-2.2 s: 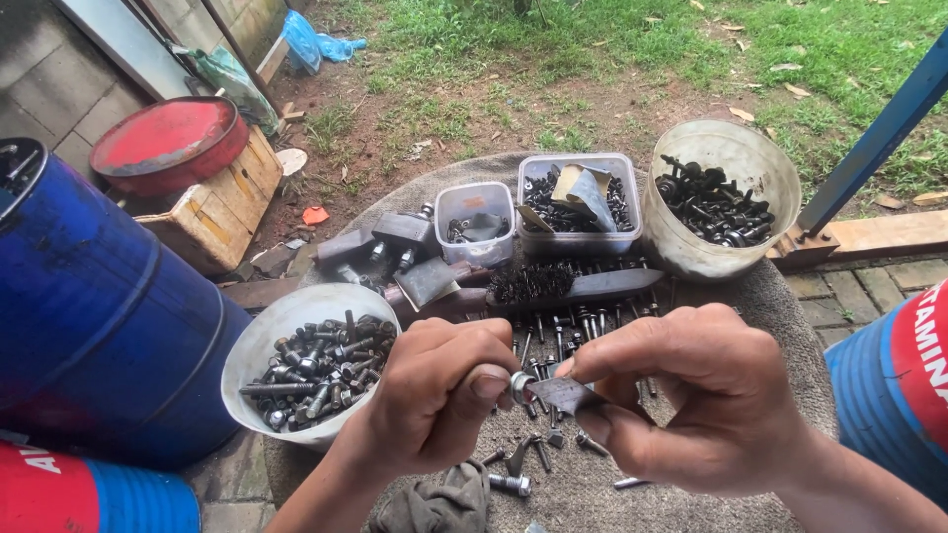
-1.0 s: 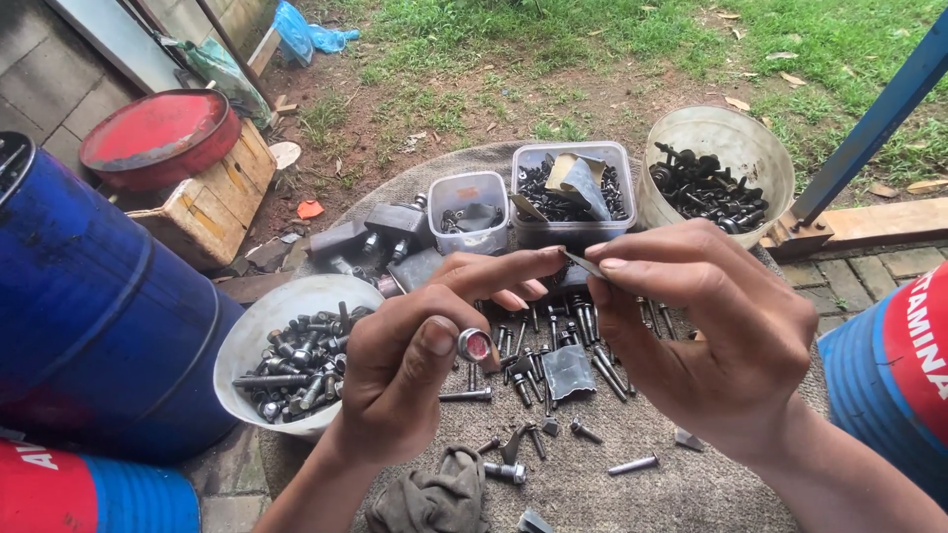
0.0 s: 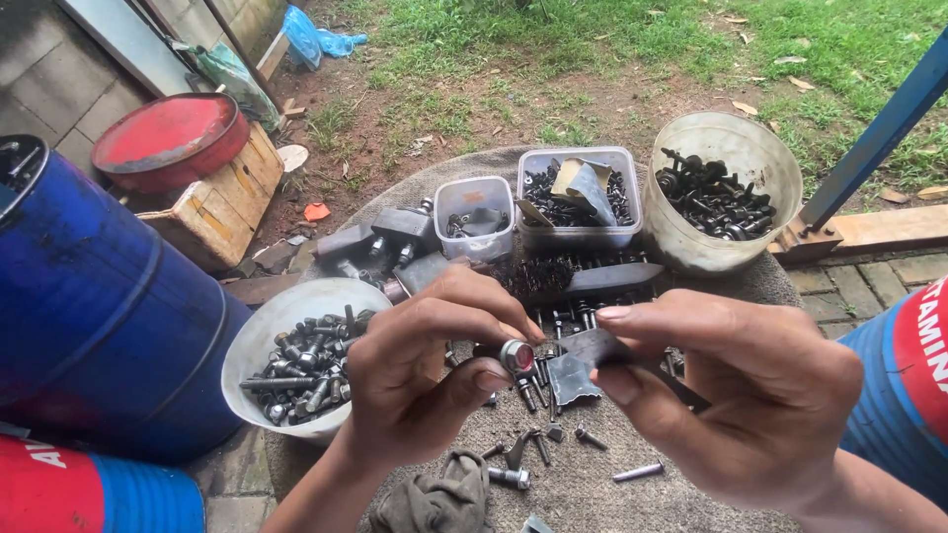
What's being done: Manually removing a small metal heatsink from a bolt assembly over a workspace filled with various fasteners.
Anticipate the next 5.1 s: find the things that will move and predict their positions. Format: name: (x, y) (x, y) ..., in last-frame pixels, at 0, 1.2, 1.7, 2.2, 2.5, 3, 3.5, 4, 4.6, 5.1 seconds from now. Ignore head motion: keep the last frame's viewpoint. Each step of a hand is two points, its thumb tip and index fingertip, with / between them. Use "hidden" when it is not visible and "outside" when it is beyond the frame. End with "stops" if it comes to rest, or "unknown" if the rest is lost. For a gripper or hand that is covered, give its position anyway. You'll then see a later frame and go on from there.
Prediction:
silver flange bolt with red-marked head: (514, 357) (525, 336) (525, 338) (525, 341) (527, 342) (526, 343) (527, 337) (528, 348) (525, 336) (520, 356)
folded dark gray sandpaper piece: (592, 348) (579, 331) (578, 333) (577, 335) (576, 336) (582, 335) (576, 331) (577, 343) (577, 332) (571, 354)
left hand: (496, 376)/(514, 345) (530, 345)/(511, 336) (532, 352)/(512, 337) (527, 356)/(513, 335) (527, 357)/(516, 336) (519, 363)/(519, 336) (526, 353)/(513, 334) (520, 363)/(518, 339) (514, 353)/(511, 331) (497, 362)/(509, 355)
right hand: (603, 369)/(619, 311) (586, 349)/(584, 311) (586, 351)/(582, 314) (584, 351)/(581, 315) (584, 350)/(583, 314) (590, 350)/(592, 311) (584, 345)/(580, 315) (582, 357)/(578, 321) (585, 345)/(579, 315) (576, 368)/(576, 330)

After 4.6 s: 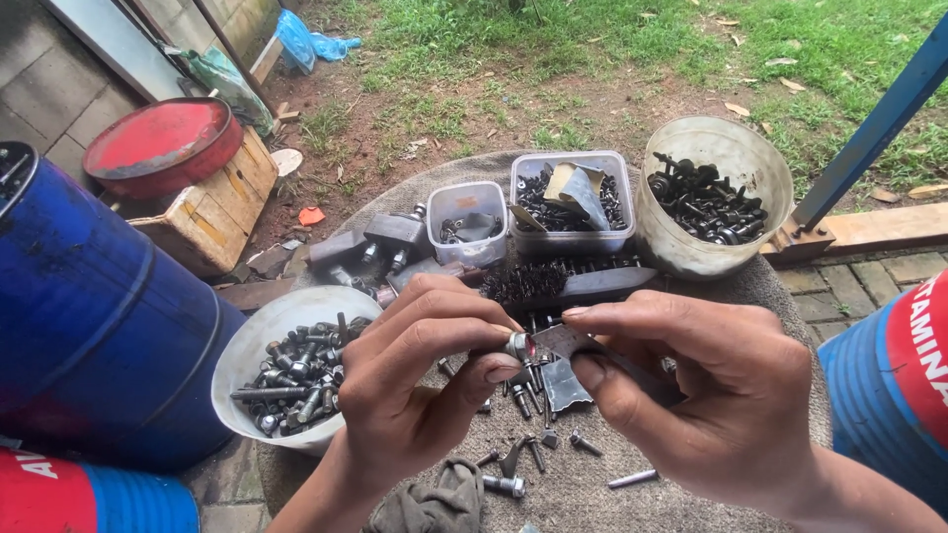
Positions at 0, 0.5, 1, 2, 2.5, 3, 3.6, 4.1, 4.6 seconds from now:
silver flange bolt with red-marked head: (517, 346) (513, 366) (499, 352) (510, 354) (514, 368) (511, 355) (519, 349) (514, 368) (501, 397)
folded dark gray sandpaper piece: (570, 341) (564, 363) (562, 360) (564, 355) (559, 371) (563, 356) (567, 352) (571, 376) (564, 396)
left hand: (506, 364)/(503, 341) (489, 374)/(502, 365) (470, 346)/(486, 355) (490, 368)/(494, 359) (493, 367)/(503, 372) (488, 356)/(498, 359) (504, 357)/(506, 355) (492, 351)/(493, 389) (482, 351)/(503, 418)
right hand: (578, 354)/(572, 324) (570, 377)/(569, 339) (571, 371)/(575, 337) (572, 365)/(571, 335) (565, 374)/(571, 344) (571, 365)/(570, 337) (572, 358)/(574, 335) (564, 377)/(568, 351) (579, 399)/(583, 366)

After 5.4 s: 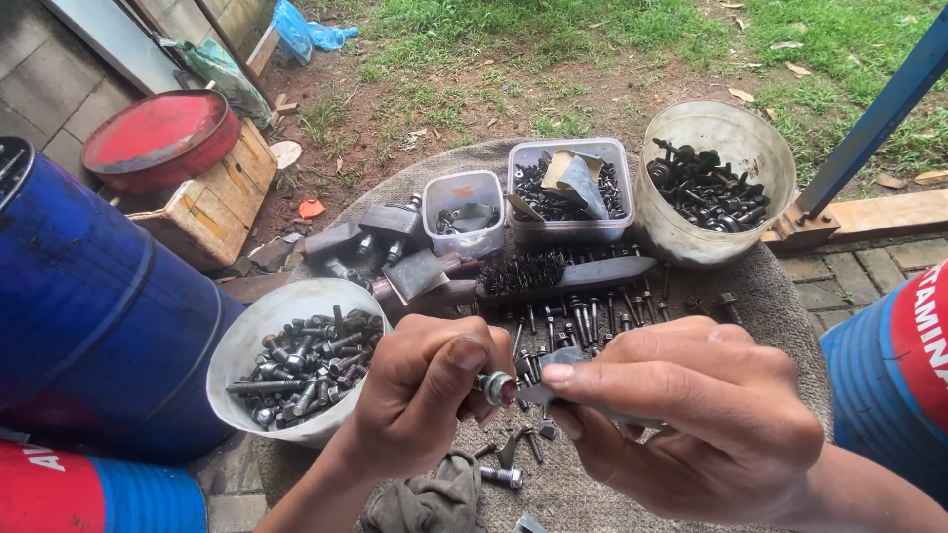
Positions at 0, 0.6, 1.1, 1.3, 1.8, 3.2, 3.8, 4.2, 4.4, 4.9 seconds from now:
silver flange bolt with red-marked head: (496, 388) (473, 375) (499, 367) (503, 363) (509, 361) (434, 340) (424, 321) (412, 309) (415, 302) (536, 352)
folded dark gray sandpaper piece: (552, 394) (563, 380) (558, 373) (559, 361) (558, 357) (569, 294) (557, 289) (559, 288) (566, 297) (654, 368)
left hand: (470, 346)/(495, 402) (442, 349)/(486, 373) (467, 355)/(495, 364) (472, 355)/(493, 361) (483, 357)/(497, 360) (409, 315)/(452, 351) (403, 302)/(448, 331) (389, 290)/(439, 328) (390, 291)/(438, 307) (516, 357)/(521, 340)
right hand: (555, 400)/(560, 364) (561, 385)/(565, 347) (557, 380)/(556, 345) (560, 370)/(560, 336) (557, 369)/(561, 333) (589, 312)/(594, 279) (569, 304)/(577, 294) (577, 302)/(577, 299) (577, 310)/(594, 299) (566, 359)/(562, 324)

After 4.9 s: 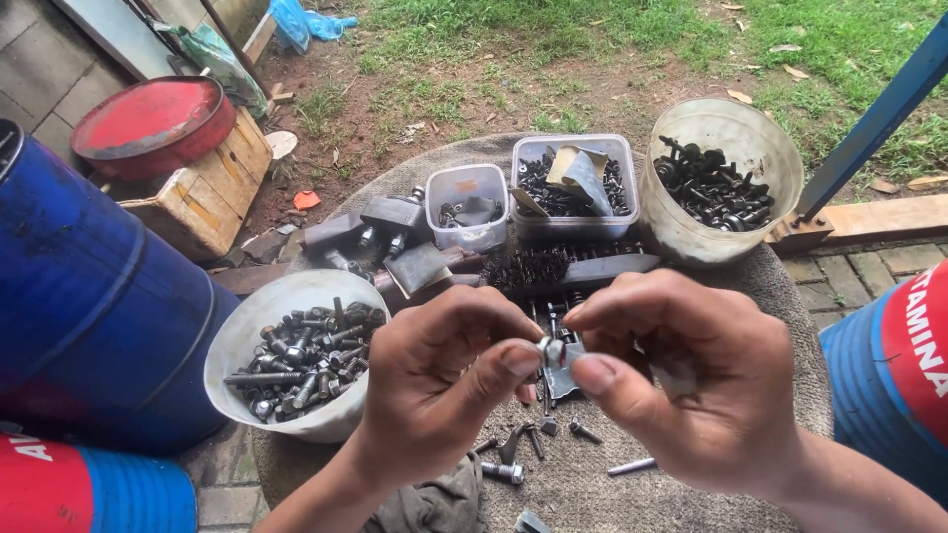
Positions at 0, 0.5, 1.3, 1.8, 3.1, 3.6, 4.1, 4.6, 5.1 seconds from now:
silver flange bolt with red-marked head: (550, 352) (545, 368) (524, 378) (528, 370) (536, 381) (537, 391) (535, 400) stops
folded dark gray sandpaper piece: (671, 370) (673, 365) (659, 360) (632, 405) (569, 398) (572, 402) stops
left hand: (531, 357)/(533, 339) (547, 387)/(548, 347) (531, 389)/(531, 361) (519, 390)/(544, 358) (527, 388)/(555, 344) (527, 389)/(558, 354) (525, 398)/(554, 364) (513, 398)/(561, 359) (511, 401)/(564, 367)
right hand: (580, 360)/(575, 323) (575, 376)/(558, 351) (626, 399)/(603, 345) (587, 414)/(607, 401) (584, 419)/(560, 349) (591, 423)/(568, 356) (588, 426)/(569, 356) stops

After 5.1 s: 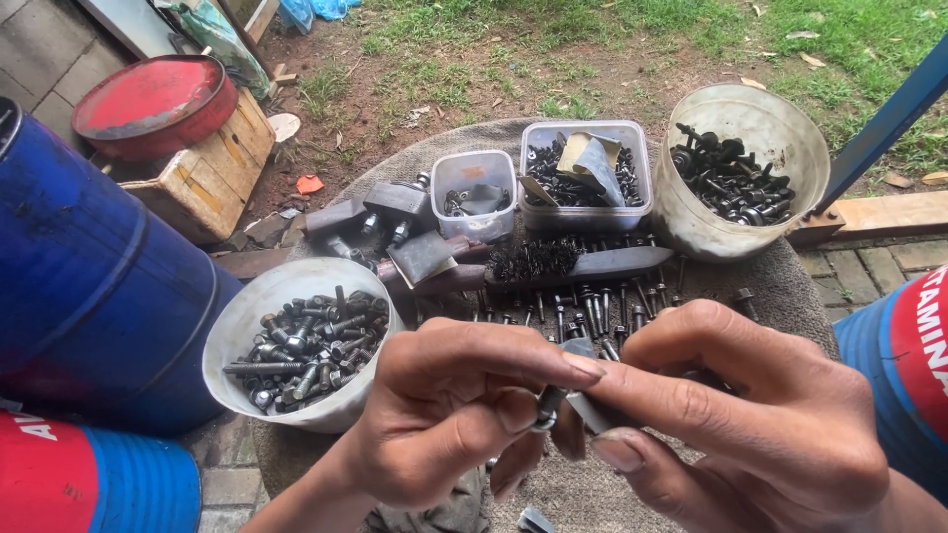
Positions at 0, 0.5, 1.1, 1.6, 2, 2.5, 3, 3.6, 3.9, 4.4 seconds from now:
silver flange bolt with red-marked head: (547, 406) (550, 387) (545, 376) (548, 380) (548, 377) (549, 374) (546, 375) stops
folded dark gray sandpaper piece: (594, 412) (592, 402) (589, 399) (593, 397) stops
left hand: (526, 404)/(583, 369) (535, 392)/(576, 353) (549, 392)/(577, 352) (544, 389)/(574, 354) (548, 393)/(577, 353) (550, 391)/(578, 352) (552, 391)/(578, 348) (569, 403)/(564, 339) stops
right hand: (613, 436)/(592, 362) (609, 423)/(589, 353) (596, 421)/(587, 360) (601, 421)/(591, 358) (596, 413)/(587, 356) (585, 410)/(590, 355) (592, 411)/(593, 355) stops

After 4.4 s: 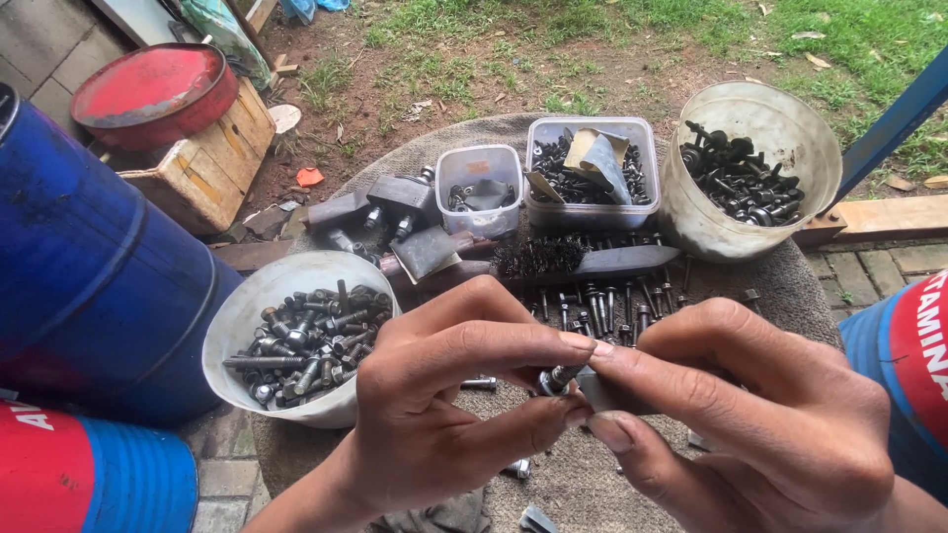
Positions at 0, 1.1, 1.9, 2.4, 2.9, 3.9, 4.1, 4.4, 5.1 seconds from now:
silver flange bolt with red-marked head: (557, 379) (538, 387) hidden hidden (525, 324) (521, 345) (518, 344) (537, 360) (563, 383)
folded dark gray sandpaper piece: (606, 392) (599, 388) (596, 394) (595, 395) (610, 369) (626, 337) (634, 324) (649, 382) (631, 404)
left hand: (579, 406)/(576, 337) (581, 384)/(565, 335) (579, 377)/(567, 341) (561, 378)/(561, 343) (539, 358)/(538, 303) (521, 377)/(530, 330) (521, 372)/(531, 329) (539, 402)/(554, 323) (552, 416)/(573, 362)
right hand: (606, 410)/(604, 344) (598, 404)/(597, 346) (590, 413)/(593, 356) (587, 417)/(589, 351) (634, 392)/(609, 339) (604, 345)/(635, 304) (607, 334)/(645, 292) (615, 416)/(619, 324) (630, 433)/(600, 346)

